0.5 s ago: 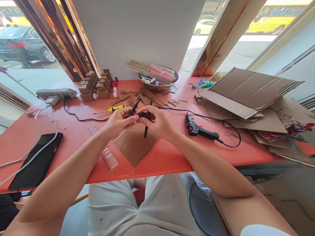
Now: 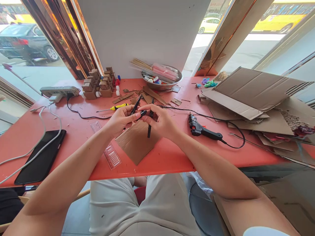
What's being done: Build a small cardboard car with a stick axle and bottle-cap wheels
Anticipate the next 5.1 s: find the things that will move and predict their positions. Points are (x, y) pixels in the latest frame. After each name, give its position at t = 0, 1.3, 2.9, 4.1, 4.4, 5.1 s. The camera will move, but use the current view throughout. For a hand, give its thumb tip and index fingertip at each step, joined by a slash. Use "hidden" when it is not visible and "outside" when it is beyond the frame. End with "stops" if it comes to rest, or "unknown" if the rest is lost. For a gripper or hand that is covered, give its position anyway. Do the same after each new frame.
brown cardboard rectangle: (138, 141) (138, 141) (138, 141) (130, 132) (109, 95) (115, 92)
black-handled scissors: (147, 115) (147, 115) (147, 115) (147, 115) (145, 121) (148, 108)
black marker pen: (136, 106) (125, 100) (129, 104) (149, 114) (153, 116) (158, 109)
black marker pen: (150, 127) (136, 109) hidden (187, 96) stops
left hand: (147, 118)/(142, 112) (145, 110)/(137, 109) (136, 98)/(134, 108) (136, 125)/(131, 121) (106, 87)/(100, 88) (108, 86)/(106, 89)

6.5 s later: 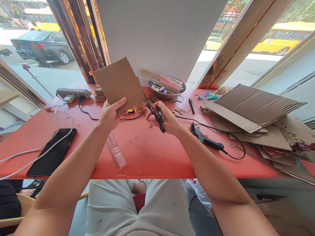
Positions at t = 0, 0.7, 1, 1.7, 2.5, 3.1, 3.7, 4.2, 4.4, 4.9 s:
brown cardboard rectangle: (120, 86) (119, 82) (120, 83) (125, 85) (129, 88) (130, 88) (133, 90) (134, 91) (137, 93) (138, 92)
black-handled scissors: (155, 113) (155, 113) (154, 114) (155, 113) (159, 116) (161, 117) (164, 116) (166, 117) (170, 115) (173, 115)
black marker pen: (160, 115) (159, 119) (158, 117) (160, 114) (160, 115) (161, 116) (162, 114) (164, 113) (166, 111) (167, 111)
left hand: (126, 98)/(120, 92) (126, 99)/(121, 95) (132, 102)/(125, 95) (137, 105)/(129, 105) (141, 108)/(130, 107) (143, 109)/(131, 111) (145, 112)/(133, 112) (146, 113)/(135, 112) (147, 115)/(136, 114) (147, 115)/(137, 113)
right hand: (141, 119)/(155, 111) (139, 113)/(156, 112) (140, 112)/(156, 112) (141, 109)/(158, 110) (140, 109)/(157, 110) (141, 106)/(157, 110) (145, 104)/(159, 109) (146, 104)/(159, 108) (148, 102)/(162, 106) (148, 102)/(161, 106)

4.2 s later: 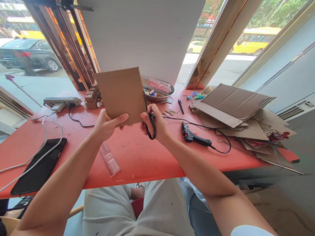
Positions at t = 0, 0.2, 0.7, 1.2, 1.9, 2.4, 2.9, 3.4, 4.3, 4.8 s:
brown cardboard rectangle: (121, 97) (124, 99) (124, 98) (124, 98) (127, 102) (129, 103) (132, 106) (134, 107) (136, 109) (136, 110)
black-handled scissors: (150, 120) (153, 119) (154, 118) (152, 118) (153, 116) (157, 115) (158, 114) (159, 112) (161, 109) (159, 109)
black marker pen: (153, 116) (154, 114) (155, 114) (154, 114) (156, 112) (160, 111) (161, 109) (162, 107) stops
left hand: (135, 117)/(125, 117) (136, 118)/(127, 118) (136, 119)/(128, 117) (137, 119)/(128, 118) (141, 123)/(130, 121) (141, 124)/(132, 123) (142, 127)/(132, 125) (144, 127)/(134, 126) (147, 130)/(136, 130) (145, 130)/(134, 128)
right hand: (134, 108)/(149, 111) (135, 107)/(151, 109) (136, 107)/(150, 109) (134, 107)/(151, 110) (135, 106)/(151, 110) (141, 102)/(153, 110) (142, 100)/(156, 109) (143, 100)/(156, 108) (149, 97)/(159, 106) (147, 97)/(158, 106)

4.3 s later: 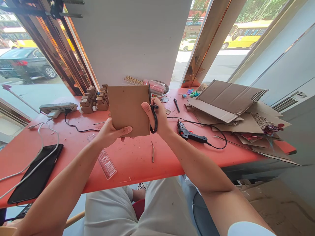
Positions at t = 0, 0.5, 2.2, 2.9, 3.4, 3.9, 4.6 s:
brown cardboard rectangle: (128, 111) (129, 112) (89, 95) (94, 96) (110, 103) (128, 109) (133, 133)
black-handled scissors: (153, 109) (152, 110) (160, 154) (150, 130) (145, 118) (151, 118) (149, 119)
black marker pen: (156, 106) (153, 106) (172, 155) (158, 134) (151, 125) (160, 120) (156, 127)
left hand: (139, 131)/(129, 131) (138, 131)/(128, 130) (90, 92)/(92, 100) (99, 98)/(98, 102) (113, 106)/(109, 114) (129, 114)/(130, 127) (123, 134)/(113, 139)
right hand: (139, 99)/(151, 107) (137, 98)/(150, 106) (152, 163)/(163, 154) unknown

